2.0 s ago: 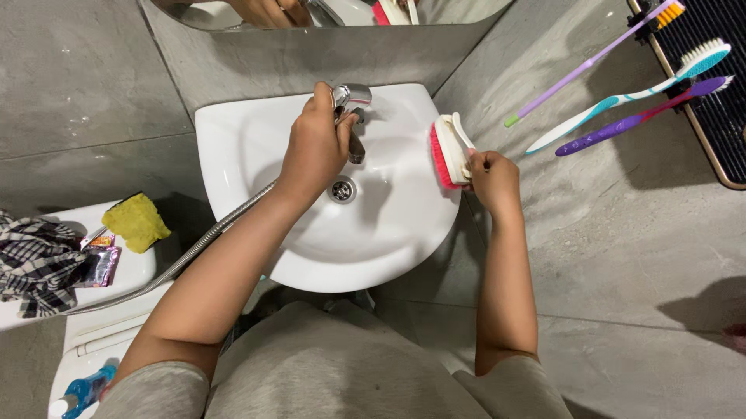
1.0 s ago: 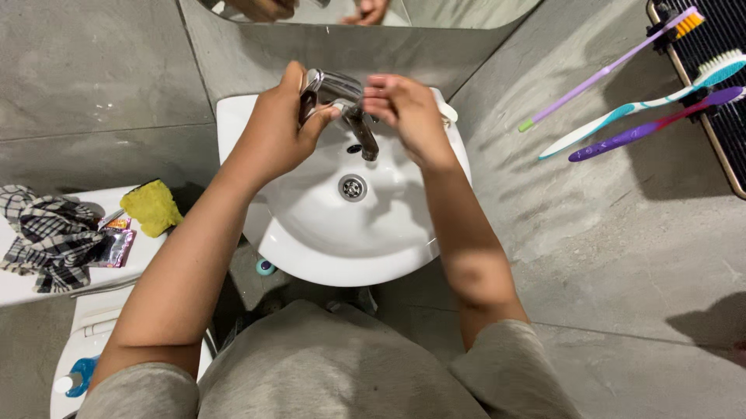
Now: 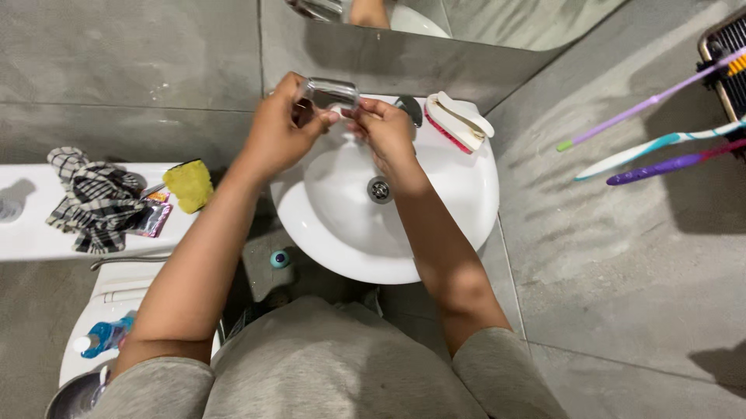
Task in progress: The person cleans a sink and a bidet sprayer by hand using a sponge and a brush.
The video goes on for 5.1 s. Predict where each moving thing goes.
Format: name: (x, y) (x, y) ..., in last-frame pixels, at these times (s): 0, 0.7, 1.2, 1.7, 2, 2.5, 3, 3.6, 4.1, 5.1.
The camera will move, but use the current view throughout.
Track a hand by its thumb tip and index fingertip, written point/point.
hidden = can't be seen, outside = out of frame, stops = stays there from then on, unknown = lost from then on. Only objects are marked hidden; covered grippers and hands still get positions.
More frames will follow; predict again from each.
chrome bidet sprayer: (323, 94) (200, 120) (293, 115) (350, 103) (370, 128) (373, 112) (389, 78) (422, 135) (320, 136) (216, 96)
white scrub brush with red bristles: (456, 123) (428, 112) (469, 131) (474, 182) (479, 189) (494, 184) (512, 171) (513, 170) (505, 175) (454, 121)
left hand: (336, 115)/(314, 100) (225, 135)/(205, 123) (306, 132)/(277, 110) (357, 123)/(332, 103) (371, 145)/(352, 125) (369, 125)/(352, 111) (389, 95)/(370, 81) (415, 149)/(397, 128) (322, 152)/(300, 135) (243, 114)/(219, 110)
right hand: (359, 107)/(353, 99) (443, 107)/(455, 89) (489, 130)/(487, 131) (492, 181)/(486, 184) (496, 190)/(485, 197) (504, 186)/(495, 191) (521, 181)/(512, 185) (525, 178)/(517, 182) (521, 179)/(514, 185) (474, 116)/(479, 105)

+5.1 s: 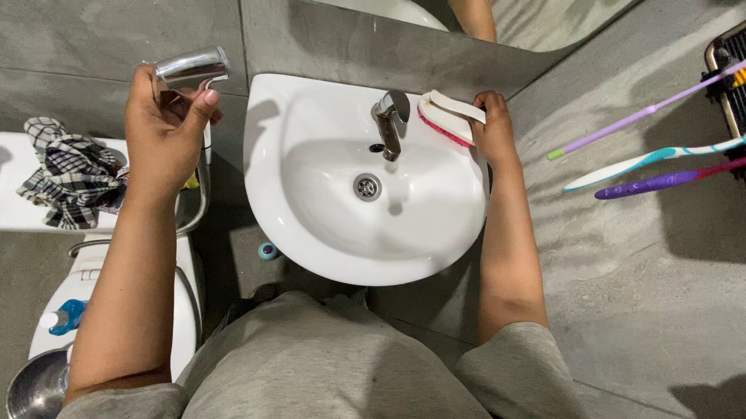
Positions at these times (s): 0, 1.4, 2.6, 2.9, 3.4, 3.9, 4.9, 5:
chrome bidet sprayer: (186, 71) (61, 233) (179, 139) (196, 143) (196, 138) (195, 141) (195, 137) (189, 136)
yellow and black sponge: (190, 180) (176, 165) (289, 88) (259, 169) (267, 93) (263, 182) (264, 83) (265, 95)
left hand: (216, 93)/(190, 87) (91, 241)/(69, 238) (199, 161)/(180, 142) (215, 160)/(197, 141) (216, 160)/(196, 140) (217, 160)/(198, 141) (217, 157)/(198, 137) (213, 154)/(194, 136)
right hand: (471, 115)/(477, 104) (169, 181)/(182, 170) (305, 110)/(270, 80) (265, 177)/(234, 174) (271, 106)/(243, 94) (273, 194)/(252, 195) (273, 95)/(244, 78) (271, 112)/(244, 97)

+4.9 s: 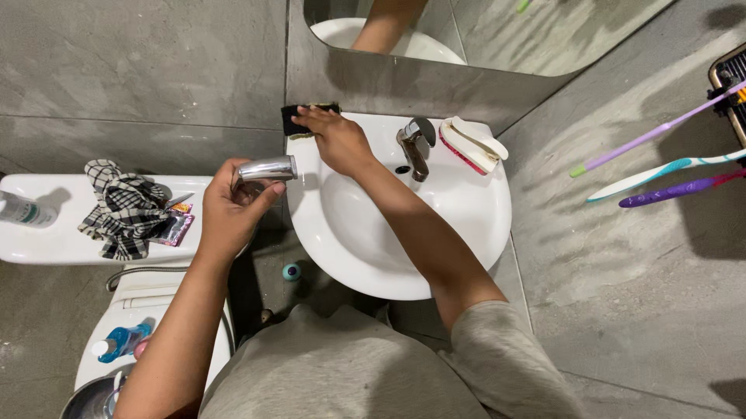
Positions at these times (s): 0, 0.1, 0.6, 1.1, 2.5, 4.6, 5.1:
chrome bidet sprayer: (262, 172) (258, 171) (261, 165) (258, 166) (294, 170) (301, 175) (296, 178)
yellow and black sponge: (307, 119) (308, 130) (312, 184) (346, 235) (338, 230) (447, 225) (335, 220)
left hand: (281, 189)/(265, 172) (278, 187)/(261, 171) (275, 181)/(256, 167) (271, 184)/(254, 170) (305, 186)/(287, 172) (311, 190)/(295, 176) (306, 192)/(292, 178)
right hand: (318, 130)/(294, 116) (317, 146)/(294, 133) (331, 197)/(312, 180) (364, 243)/(344, 229) (358, 252)/(337, 236) (454, 231)/(446, 228) (348, 227)/(338, 216)

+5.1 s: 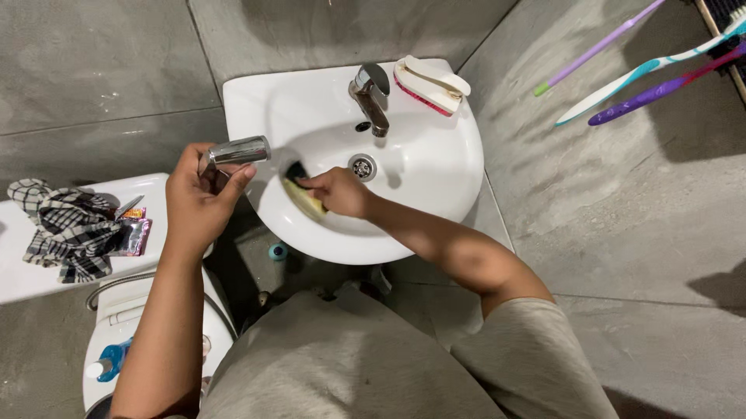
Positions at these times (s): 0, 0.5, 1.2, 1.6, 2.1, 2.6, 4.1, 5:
chrome bidet sprayer: (234, 154) (236, 151) (243, 154) (234, 157) (238, 157) (263, 160) (315, 160) (306, 149)
yellow and black sponge: (302, 191) (424, 137) (422, 152) (297, 168) (353, 140) (337, 150) (394, 112) (373, 121)
left hand: (249, 168)/(230, 155) (250, 165)/(229, 152) (257, 168)/(238, 155) (249, 172)/(230, 159) (254, 173)/(233, 161) (275, 175)/(258, 162) (331, 174)/(316, 148) (324, 162)/(307, 137)
right hand: (317, 195)/(305, 186) (429, 145)/(421, 132) (422, 165)/(418, 164) (300, 165)/(299, 162) (366, 128)/(370, 129) (346, 133)/(351, 134) (398, 108)/(398, 107) (394, 122)/(378, 123)

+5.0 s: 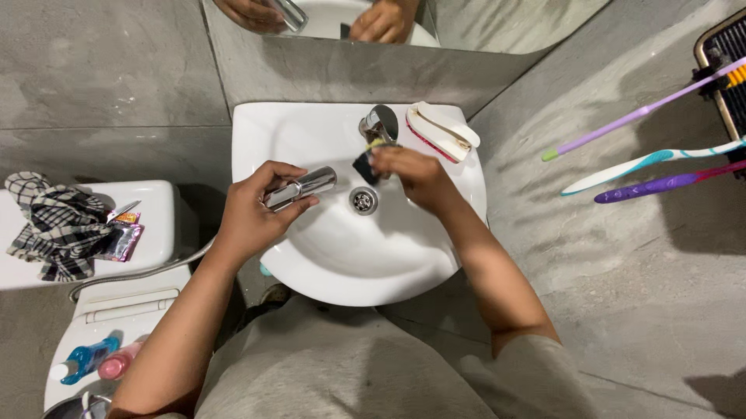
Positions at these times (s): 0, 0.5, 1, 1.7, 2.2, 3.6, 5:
chrome bidet sprayer: (300, 187) (296, 182) (296, 182) (301, 180) (305, 181) (282, 178) (292, 188)
yellow and black sponge: (372, 163) (378, 169) (390, 177) (385, 180) (385, 183) (382, 176) (395, 180)
left hand: (316, 202)/(302, 176) (313, 197)/(299, 169) (312, 196)/(298, 169) (316, 196)/(302, 169) (319, 195)/(305, 168) (295, 196)/(278, 167) (288, 207)/(297, 164)
right hand: (393, 166)/(376, 166) (407, 177)/(385, 176) (408, 177)/(402, 163) (395, 187)/(386, 179) (386, 191)/(384, 176) (409, 194)/(376, 180) (412, 184)/(389, 168)

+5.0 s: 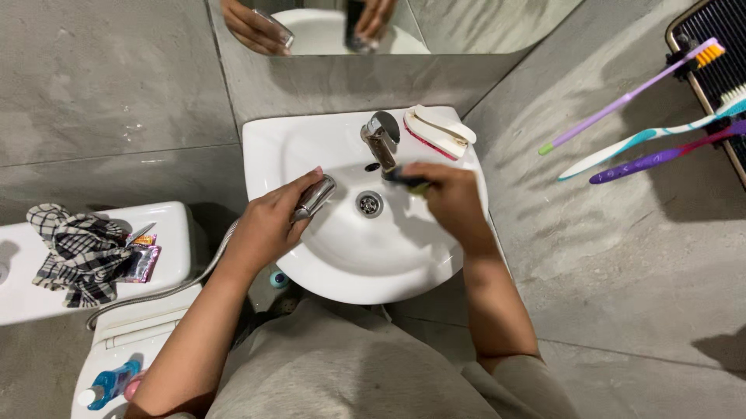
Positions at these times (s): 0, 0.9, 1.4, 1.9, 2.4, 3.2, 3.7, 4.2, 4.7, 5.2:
chrome bidet sprayer: (312, 198) (300, 197) (296, 197) (299, 194) (300, 199) (297, 193) (301, 189) (298, 189) (296, 184) (292, 180)
yellow and black sponge: (407, 180) (388, 140) (390, 120) (399, 148) (340, 125) (334, 129) (330, 132) (314, 141) (324, 142) (316, 135)
left hand: (309, 216)/(315, 174) (310, 211)/(297, 187) (309, 211)/(296, 186) (311, 210)/(298, 186) (311, 211)/(298, 186) (308, 205)/(292, 182) (313, 204)/(297, 178) (311, 200)/(295, 174) (308, 196)/(290, 170) (305, 190)/(285, 168)
right hand: (423, 182)/(400, 170) (413, 146)/(386, 139) (398, 134)/(390, 133) (402, 157)/(397, 133) (331, 142)/(336, 129) (324, 152)/(327, 127) (319, 148)/(322, 131) (307, 167)/(305, 140) (322, 166)/(319, 148) (309, 158)/(302, 133)

